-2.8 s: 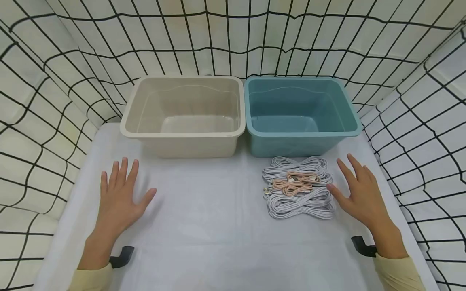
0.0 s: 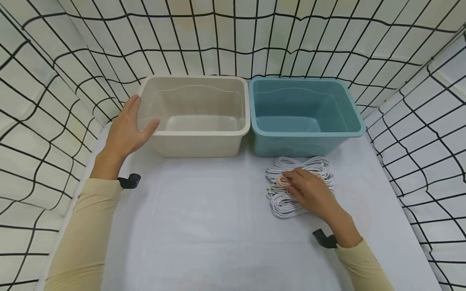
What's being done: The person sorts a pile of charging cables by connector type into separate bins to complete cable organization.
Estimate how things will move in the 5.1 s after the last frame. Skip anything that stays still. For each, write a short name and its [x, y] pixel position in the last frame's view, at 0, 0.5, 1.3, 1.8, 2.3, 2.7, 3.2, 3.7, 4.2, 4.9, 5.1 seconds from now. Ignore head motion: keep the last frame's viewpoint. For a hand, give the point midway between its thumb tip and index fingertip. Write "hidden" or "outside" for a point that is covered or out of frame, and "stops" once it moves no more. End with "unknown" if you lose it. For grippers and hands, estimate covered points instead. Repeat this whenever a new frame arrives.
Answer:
small coiled pink cable: [288, 182] [288, 173] [265, 141] [244, 115] [221, 97] [214, 129] stops
right hand: [275, 181] [272, 174] [253, 143] [231, 116] [210, 99] [205, 91] [244, 129] [287, 160] [295, 178] stops

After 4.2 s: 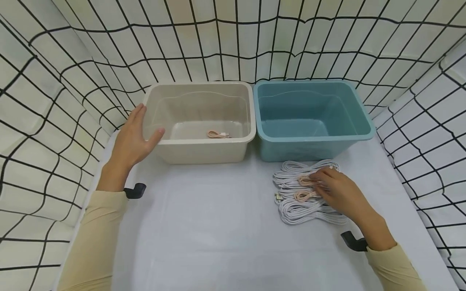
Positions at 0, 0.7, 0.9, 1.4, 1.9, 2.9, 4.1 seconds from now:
small coiled pink cable: [312, 180] [312, 179] [312, 180] [313, 178] [312, 175] [293, 154] [251, 118]
right hand: [303, 182] [303, 182] [303, 181] [305, 180] [302, 176] [284, 157] [243, 120]

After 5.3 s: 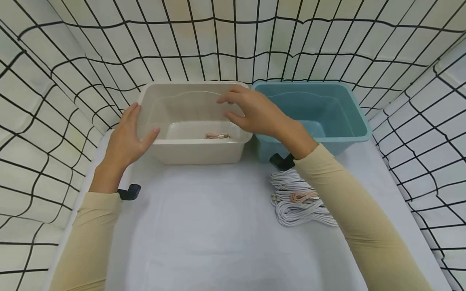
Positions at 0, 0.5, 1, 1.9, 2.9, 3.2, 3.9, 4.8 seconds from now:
small coiled pink cable: [305, 196] [305, 196] [305, 196] [305, 196] [301, 189] [300, 188] [294, 182] [271, 150]
right hand: [212, 110] [257, 150] [292, 185] [294, 195] [291, 191] [290, 190] [285, 183] [262, 153]

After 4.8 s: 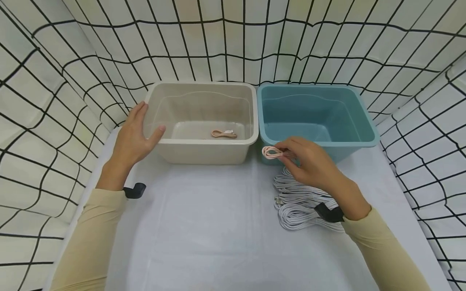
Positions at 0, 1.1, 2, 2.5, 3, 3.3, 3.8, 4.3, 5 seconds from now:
small coiled pink cable: [277, 153] [245, 119] [220, 138] hidden hidden hidden hidden hidden hidden
right hand: [267, 155] [237, 122] [214, 100] [241, 117] [264, 132] [276, 145] [296, 177] [304, 203] [303, 212]

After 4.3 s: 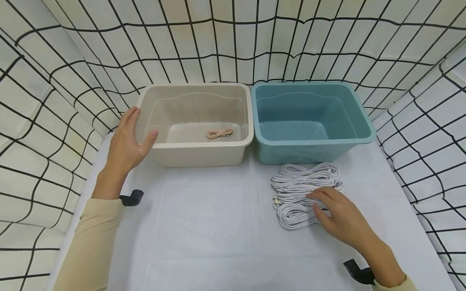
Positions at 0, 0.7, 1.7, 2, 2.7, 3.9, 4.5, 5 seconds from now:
large coiled white cable: [309, 213] [311, 211] [314, 209] [316, 208] [318, 197] [317, 141] [313, 116] [306, 96]
right hand: [301, 203] [301, 212] [304, 209] [306, 207] [309, 198] [310, 143] [305, 117] [299, 96]

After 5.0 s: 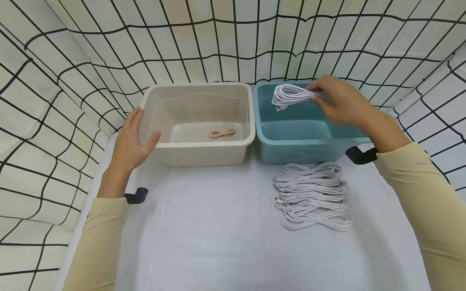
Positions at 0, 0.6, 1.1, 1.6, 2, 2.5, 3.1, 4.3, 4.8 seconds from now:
large coiled white cable: [308, 95] [289, 133] stops
right hand: [300, 95] [301, 95] [303, 106] [308, 121] [309, 147] [304, 169] [299, 176] [293, 181] [295, 184]

